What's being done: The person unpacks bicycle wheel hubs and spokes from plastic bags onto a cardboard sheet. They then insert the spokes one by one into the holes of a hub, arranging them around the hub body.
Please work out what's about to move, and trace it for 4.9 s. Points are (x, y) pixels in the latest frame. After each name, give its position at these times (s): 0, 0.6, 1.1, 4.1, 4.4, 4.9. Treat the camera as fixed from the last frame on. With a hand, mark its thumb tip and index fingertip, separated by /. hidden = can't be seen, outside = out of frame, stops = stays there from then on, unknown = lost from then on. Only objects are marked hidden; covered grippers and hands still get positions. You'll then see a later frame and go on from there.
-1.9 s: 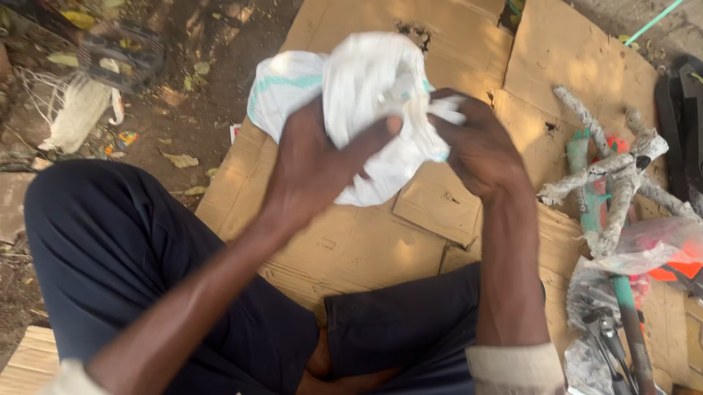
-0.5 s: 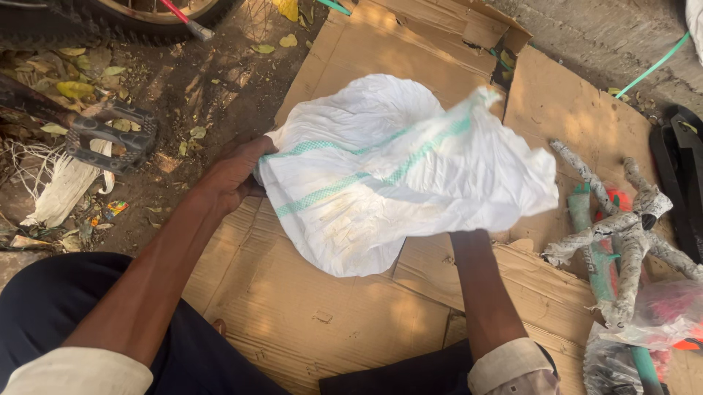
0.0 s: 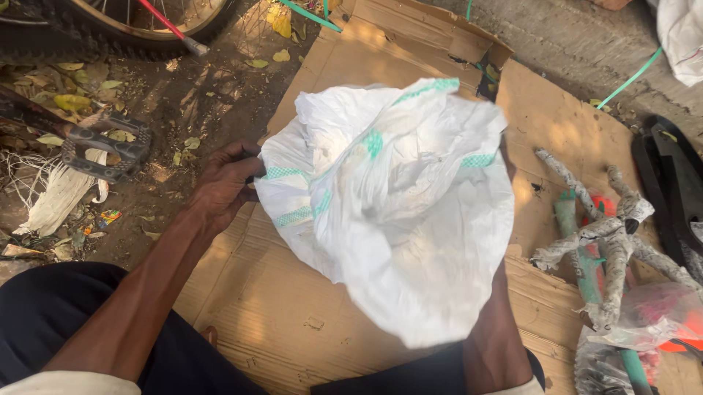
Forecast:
white woven sack with green stripes: (390, 197) (358, 242) (349, 240) (249, 155) (102, 199) (131, 203)
left hand: (265, 166)/(266, 157) (287, 153)/(270, 147) (270, 148)/(270, 159) (379, 25)/(372, 6) (282, 186)/(283, 157) (231, 176)/(212, 162)
right hand: (462, 184)/(451, 175) (462, 218)/(453, 204) (409, 261)/(423, 246) (240, 167)/(250, 172) (118, 269)/(113, 251) (435, 159)/(431, 149)

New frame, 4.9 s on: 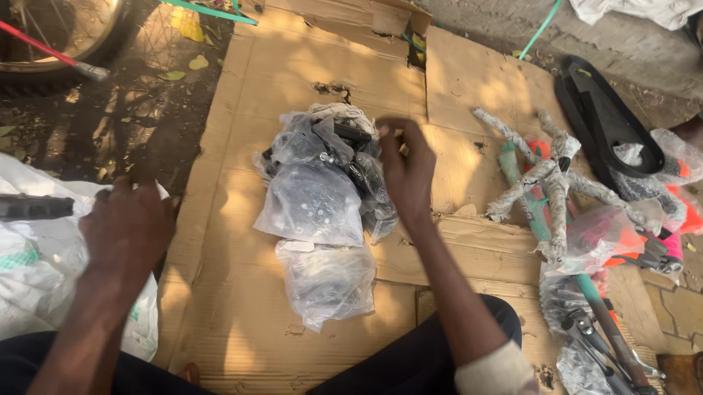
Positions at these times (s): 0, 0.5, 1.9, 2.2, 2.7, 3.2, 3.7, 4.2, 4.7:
pair of black handlebar grips: (349, 131) (343, 144) (482, 147) (468, 154) stops
bluish plastic bag of nuts and bolts: (311, 203) (311, 203) (311, 203) (311, 203) (311, 203) (311, 203) (294, 214) (338, 187) (536, 138)
plastic bag of wheel hubs: hidden hidden hidden hidden hidden hidden (220, 215) (242, 233) (245, 238)
long plastic packet of spokes: hidden hidden (366, 169) (366, 169) (362, 157) (359, 145) (358, 161) stops
left hand: (176, 205)/(152, 195) (261, 187)/(247, 162) (250, 201)/(240, 182) (263, 185)/(242, 158) (267, 189)/(252, 159) (300, 197)/(282, 173) (222, 157)/(245, 163) (264, 195)/(246, 190) (275, 207)/(243, 190)
right hand: (378, 142)/(372, 133) (368, 161)/(347, 141) (458, 159)/(487, 141) (433, 146)/(446, 141) (294, 172)/(297, 120) (380, 132)/(382, 127) (278, 224)/(273, 154) (378, 174)/(375, 168) (574, 130)/(563, 132)

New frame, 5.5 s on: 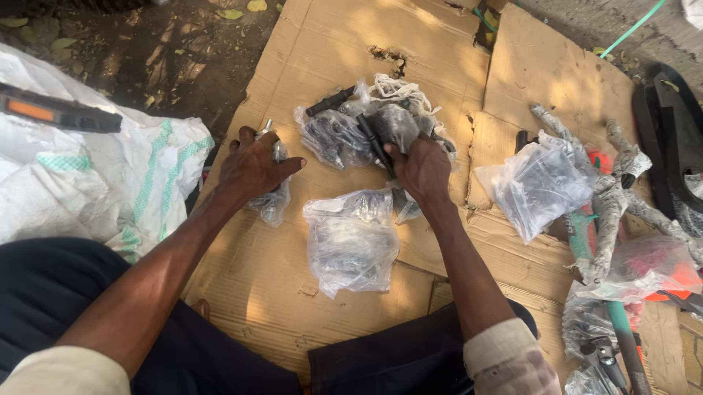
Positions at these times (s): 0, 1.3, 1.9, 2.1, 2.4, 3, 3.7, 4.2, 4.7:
clear plastic bag of metal parts: (350, 241) (350, 241) (496, 204) (525, 186) (499, 176) stops
plastic bag of wheel hubs: (269, 192) (249, 155) stops
plastic bag of wheel hubs: (335, 138) (335, 138) (335, 138) (335, 138) (335, 138) (350, 154) (299, 169) (315, 176) (314, 182)
long plastic packet of spokes: (395, 129) (272, 143) (270, 119) (270, 117) (265, 112) stops
black axle spindle: (373, 143) (373, 143) (373, 143) (373, 143) (373, 143) (373, 143) (389, 190) (435, 160) (451, 169)
plastic bag of pedals: (411, 197) (411, 197) (411, 197) (411, 197) (420, 168) (590, 155) (575, 170) stops
bundle of white cloth strips: (400, 94) (400, 94) (400, 94) (400, 94) (400, 94) (400, 94) (396, 119) (483, 123) (498, 116)
left hand: (303, 167)/(274, 147) (267, 118)/(268, 123) (291, 141)/(269, 128) (292, 142)/(265, 121) (325, 154)/(322, 112) (343, 181)/(354, 144) (313, 220)/(310, 165) (315, 208)/(303, 156) (315, 204)/(306, 158)
right hand: (386, 147)/(412, 159) (335, 239)/(335, 177) (487, 189)/(511, 163) (494, 179)/(554, 134) (390, 203)/(417, 160) (548, 177)/(584, 150) (387, 164)/(390, 133) (495, 131)/(505, 110) (509, 137)/(504, 121)

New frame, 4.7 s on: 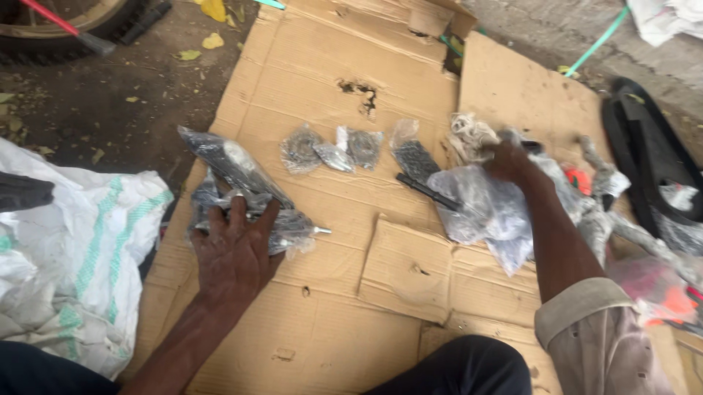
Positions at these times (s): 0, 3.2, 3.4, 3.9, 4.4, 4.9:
black axle spindle: (146, 23) (146, 23) (146, 23) (146, 23) (139, 29) (295, 68)
plastic-wrapped bicycle chain: (412, 154) (417, 178) (476, 151) (485, 147) (494, 144) (503, 140)
small packets of bearing parts: (333, 149) (412, 139) hidden hidden hidden hidden
left hand: (285, 248)/(272, 200) (200, 24)/(220, 39) (270, 180)/(260, 163) (324, 252)/(284, 192) (322, 241)/(287, 189) (301, 240)/(275, 190)
right hand: (483, 158)/(477, 142) (409, 165)/(428, 156) (480, 137)/(495, 139) (287, 71)/(279, 54) (164, 28)/(153, 16) (317, 90)/(311, 70)

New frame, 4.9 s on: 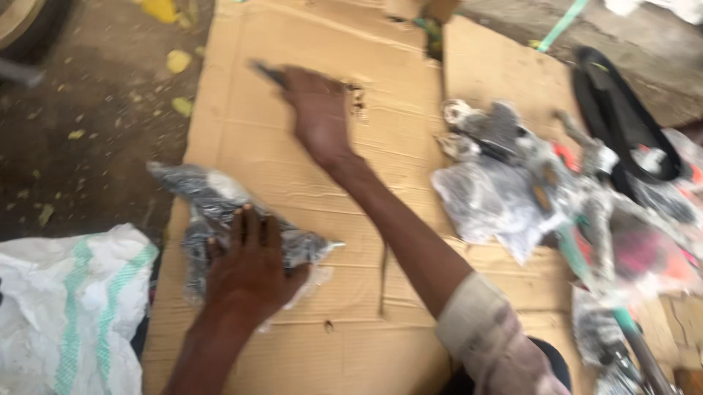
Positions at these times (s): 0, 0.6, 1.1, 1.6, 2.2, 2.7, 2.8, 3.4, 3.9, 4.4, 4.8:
plastic bag of wheel hubs: (294, 250) (294, 250) (294, 270) (326, 318) (359, 284) (364, 288) (365, 290) (372, 284) (370, 299) (382, 277) (375, 266)
black axle spindle: (280, 79) (493, 150) (496, 156) stops
black wheel hub: hidden hidden hidden hidden hidden hidden (350, 246) (349, 242) (356, 252) (354, 290) (263, 219)
black wheel hub: hidden hidden hidden hidden hidden hidden (363, 266) (358, 287) (363, 276) (367, 266) (370, 260)
left hand: (309, 266)/(268, 214) (287, 240)/(255, 206) (279, 240)/(271, 227) (324, 268)/(313, 263) (351, 307)/(331, 319) (349, 263)/(339, 250) (352, 277)/(334, 247) (360, 305)/(332, 262) (360, 280)/(340, 273) (357, 312)/(356, 299) (274, 222)/(279, 217)
right hand: (296, 95)/(286, 74) (473, 155)/(493, 148) (297, 240)/(304, 225) (332, 247)/(335, 249) (362, 191)/(367, 198) (368, 229)/(370, 224) (371, 229)/(367, 230) (393, 231)/(391, 227) (392, 227)/(386, 224) (392, 225)/(383, 215) (408, 219)/(400, 210)

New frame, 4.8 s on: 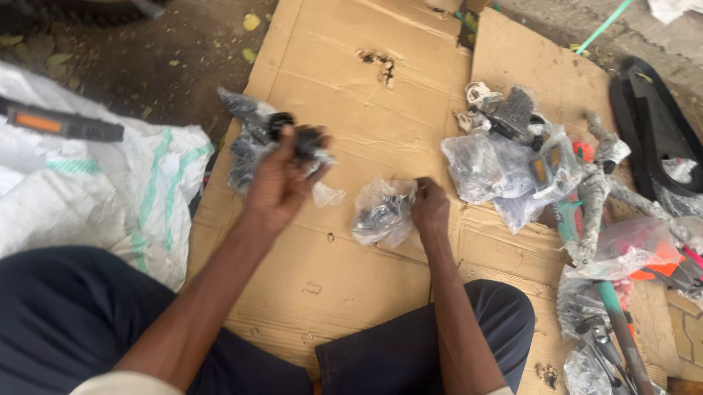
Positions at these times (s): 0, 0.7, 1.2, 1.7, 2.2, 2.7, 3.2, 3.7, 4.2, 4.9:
plastic bag of wheel hubs: (248, 162) (248, 162) (248, 162) (248, 162) (248, 162) (248, 162) (248, 162) (248, 162) (246, 158) (304, 170)
plastic bag of wheel hubs: (383, 211) (350, 245) (370, 226) (361, 229) (358, 229) (341, 242) (316, 352) (351, 214) (305, 197) (305, 197)
black wheel hub: (297, 137) (343, 191) (350, 201) (343, 188) (339, 180) (344, 180) (318, 168) (324, 217) stops
black wheel hub: (382, 213) (342, 244) (362, 229) (359, 207) (360, 195) (364, 188) (342, 191) (338, 233) stops
left hand: (305, 141)/(309, 143) (353, 206)/(342, 202) (361, 218)/(347, 212) (352, 214)/(336, 188) (352, 192)/(341, 188) (337, 168)/(335, 168) (342, 177)/(326, 158) (329, 183)/(325, 176) (295, 186)/(258, 170) (321, 170)/(318, 173)
right hand: (422, 184)/(417, 175) (359, 204)/(361, 201) (383, 198)/(367, 191) (356, 197)/(356, 195) (356, 231)/(349, 212) (336, 251)/(330, 225) (312, 320)/(293, 305) (380, 174)/(377, 175) (287, 166)/(273, 162) (335, 130)/(331, 125)

